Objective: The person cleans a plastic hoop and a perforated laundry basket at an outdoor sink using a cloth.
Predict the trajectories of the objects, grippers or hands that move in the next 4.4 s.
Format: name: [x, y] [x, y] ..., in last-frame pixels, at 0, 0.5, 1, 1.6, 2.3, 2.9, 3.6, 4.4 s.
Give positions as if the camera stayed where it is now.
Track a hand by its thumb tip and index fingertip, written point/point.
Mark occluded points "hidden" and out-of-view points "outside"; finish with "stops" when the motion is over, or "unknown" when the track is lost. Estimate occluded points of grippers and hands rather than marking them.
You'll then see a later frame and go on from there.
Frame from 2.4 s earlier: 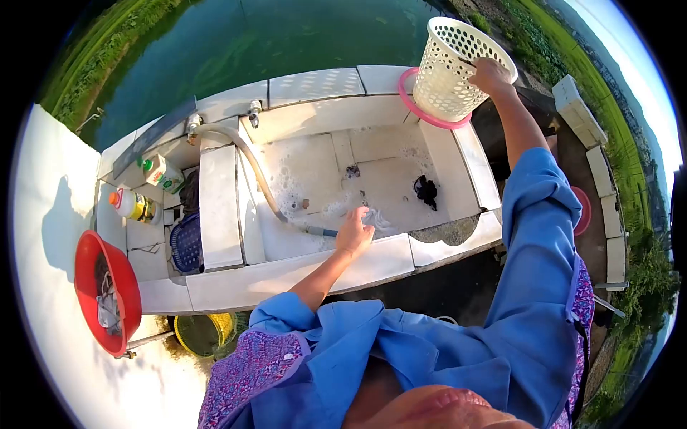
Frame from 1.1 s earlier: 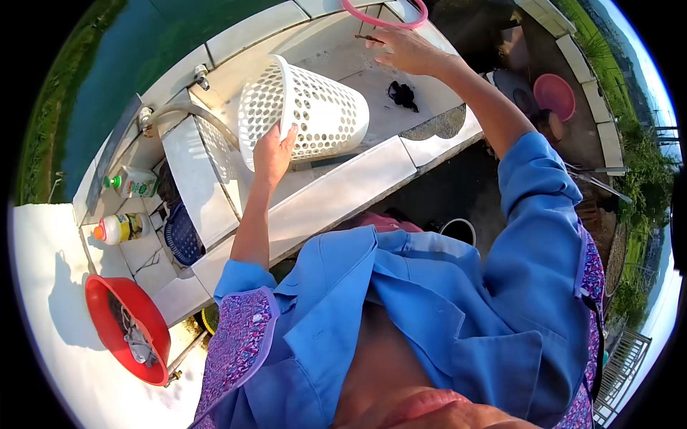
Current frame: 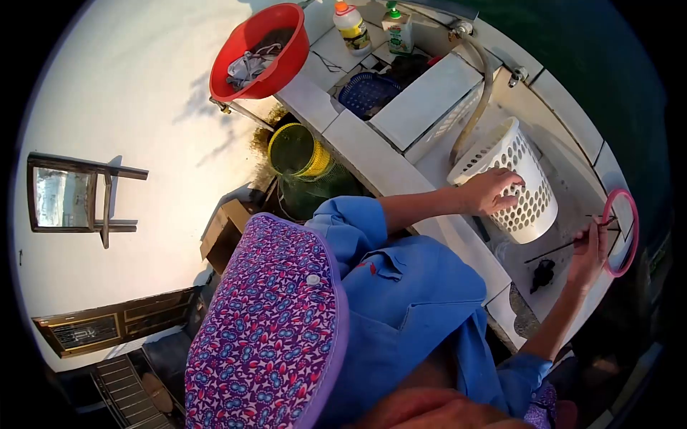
white perforated laundry basket: [509, 182] [497, 161] [521, 183] [535, 183] [530, 182] stops
black cleaning cloth: [542, 275] [542, 275] [542, 275] [543, 244] [559, 211] [509, 128] [542, 172] [543, 254]
thin dark stick: [565, 246] [379, 62] [323, 82] stops
left hand: [511, 203]/[520, 184] [380, 77]/[384, 78] [478, 111]/[478, 106] [507, 150]/[503, 143] [498, 160]/[505, 151] [479, 168]/[492, 158] [482, 178]/[493, 165] [481, 164]/[490, 154]
right hand: [594, 227]/[594, 217] [516, 148]/[510, 138] [558, 271]/[558, 268] [545, 244]/[548, 234] [558, 218]/[564, 203] [515, 118]/[514, 114] [543, 171]/[549, 167] [534, 258]/[544, 253]

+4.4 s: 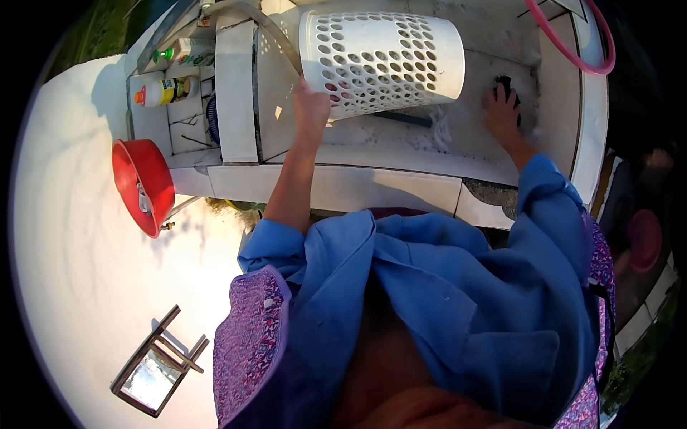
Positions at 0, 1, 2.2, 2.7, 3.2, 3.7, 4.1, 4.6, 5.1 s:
white perforated laundry basket: [381, 62] [384, 64] [391, 69] [398, 64] [400, 79] [410, 70] [400, 73] [401, 54] [401, 63]
black cleaning cloth: [505, 94] [473, 35] [415, 18] [335, 59] [340, 28] [348, 52] [359, 25] [356, 81] [506, 100]
left hand: [324, 94]/[326, 73] [331, 95]/[330, 71] [354, 91]/[349, 87] [352, 89]/[347, 85] [366, 113]/[360, 104] [371, 108]/[365, 102] [376, 114]/[367, 107] [362, 84]/[353, 75] [361, 99]/[359, 94]
right hand: [497, 107]/[505, 93] [470, 41]/[471, 33] [419, 13]/[420, 11] [342, 81]/[332, 62] [342, 32]/[340, 23] [352, 58]/[345, 42] [341, 10]/[349, 14] [369, 90]/[358, 83] [507, 88]/[504, 90]

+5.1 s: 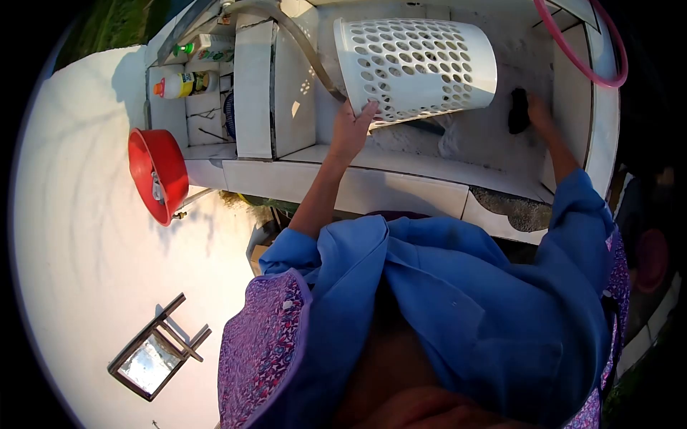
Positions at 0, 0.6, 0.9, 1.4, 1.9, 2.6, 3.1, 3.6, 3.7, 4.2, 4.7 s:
white perforated laundry basket: [414, 69] [418, 71] [417, 73] [417, 73] [415, 72] [428, 72] [418, 74] [426, 71] [427, 74] [430, 67] [422, 73]
black cleaning cloth: [520, 110] [524, 50] [520, 110] [516, 76] [509, 76] [381, 69] [482, 40] [503, 128] [504, 130] [365, 70] [389, 45]
left hand: [374, 102]/[373, 98] [376, 107]/[374, 105] [377, 108]/[374, 103] [375, 106]/[374, 102] [375, 106]/[373, 105] [375, 81]/[366, 72] [377, 91]/[372, 87] [382, 102]/[378, 92] [382, 98]/[380, 91] [382, 97]/[370, 88] [402, 113]/[389, 102]
right hand: [521, 99]/[518, 100] [539, 67]/[544, 61] [536, 90]/[538, 85] [536, 118]/[540, 111] [495, 112]/[493, 87] [372, 112]/[364, 85] [472, 18]/[476, 16] [503, 133]/[496, 116] [505, 132]/[498, 118] [375, 89]/[363, 68] [347, 22]/[362, 19]

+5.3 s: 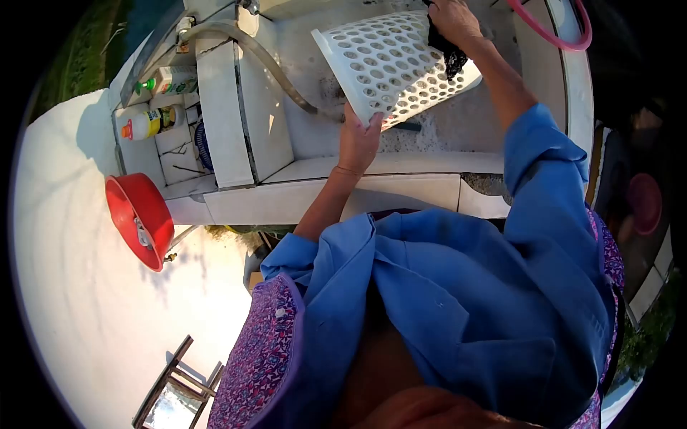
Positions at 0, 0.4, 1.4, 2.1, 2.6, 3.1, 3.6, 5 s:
white perforated laundry basket: [395, 64] [397, 64] [397, 63] [405, 62] [385, 60] [394, 62] [401, 68] [377, 72]
black cleaning cloth: [447, 45] [392, 30] [414, 31] [488, 110] [399, 42] [411, 35] [455, 29] [430, 39]
left hand: [379, 114]/[363, 99] [378, 113]/[364, 101] [379, 117]/[363, 101] [367, 61]/[356, 55] [354, 69]/[343, 62] [369, 83]/[360, 75] [373, 97]/[362, 87] [330, 104]/[324, 96]
right hand: [434, 11]/[434, 8] [379, 32]/[376, 19] [412, 26]/[408, 15] [492, 111]/[482, 102] [397, 37]/[389, 20] [404, 24]/[397, 9] [443, 8]/[434, 1] [406, 29]/[408, 36]

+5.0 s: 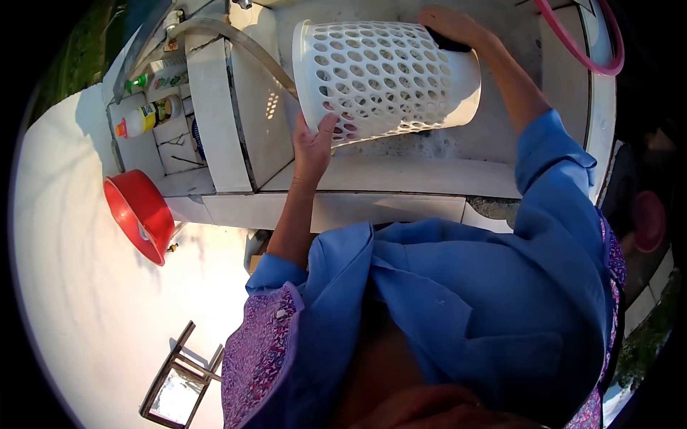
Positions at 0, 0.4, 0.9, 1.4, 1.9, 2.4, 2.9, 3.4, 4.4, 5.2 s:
white perforated laundry basket: [384, 79] [420, 72] [405, 81] [413, 75] [413, 96] [429, 124] [428, 129] [384, 72] [365, 89] [378, 83]
black cleaning cloth: [447, 39] [369, 56] [357, 25] [359, 85] [369, 37] [381, 115] [519, 125] [489, 76] [419, 58] [474, 84]
left hand: [331, 115]/[324, 104] [372, 109]/[362, 96] [376, 116]/[370, 103] [372, 114]/[360, 86] [390, 163]/[385, 140] [353, 53]/[371, 61] [358, 66]/[372, 78] [336, 98]/[332, 90] [336, 127]/[334, 120] [333, 126]/[330, 116]
right hand: [421, 26]/[423, 33] [366, 96]/[354, 71] [310, 12]/[334, 24] [360, 116]/[346, 89] [336, 29]/[339, 30] [368, 115]/[364, 84] [506, 98]/[502, 87] [479, 99]/[476, 82] [360, 9]/[372, 5] [479, 92]/[478, 73]

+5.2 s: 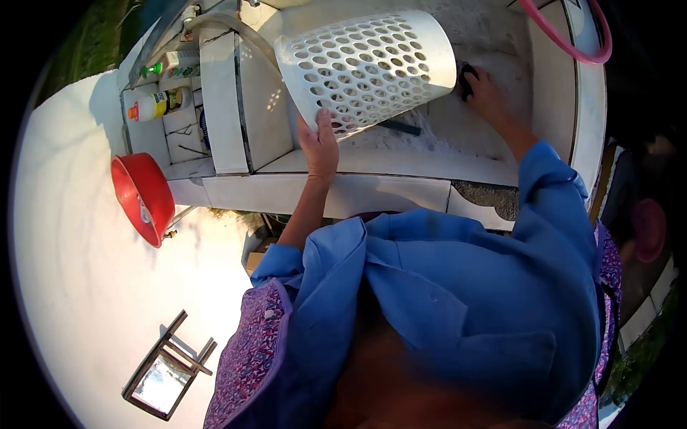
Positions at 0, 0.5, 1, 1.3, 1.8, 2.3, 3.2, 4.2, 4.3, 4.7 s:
white perforated laundry basket: [367, 71] [365, 71] [352, 79] [357, 79] [343, 92] [348, 85] [351, 90] [353, 89] [348, 88] [337, 74]
black cleaning cloth: [467, 82] [484, 56] [447, 83] [307, 96] [283, 45] [284, 46] [410, 11] [348, 85] [333, 72] [503, 92]
left hand: [324, 108]/[323, 101] [325, 110]/[323, 102] [323, 107]/[321, 99] [337, 112]/[326, 95] [335, 126]/[327, 106] [337, 126]/[329, 109] [331, 130]/[321, 113] [337, 125]/[345, 115] [334, 124]/[341, 116] [316, 104]/[317, 91]
right hand: [472, 89]/[470, 71] [483, 69]/[482, 49] [443, 88]/[444, 58] [309, 110]/[300, 88] [286, 43]/[279, 38] [291, 48]/[282, 41] [411, 15]/[409, 7] [346, 91]/[341, 79] [335, 79]/[328, 68] [501, 77]/[511, 69]

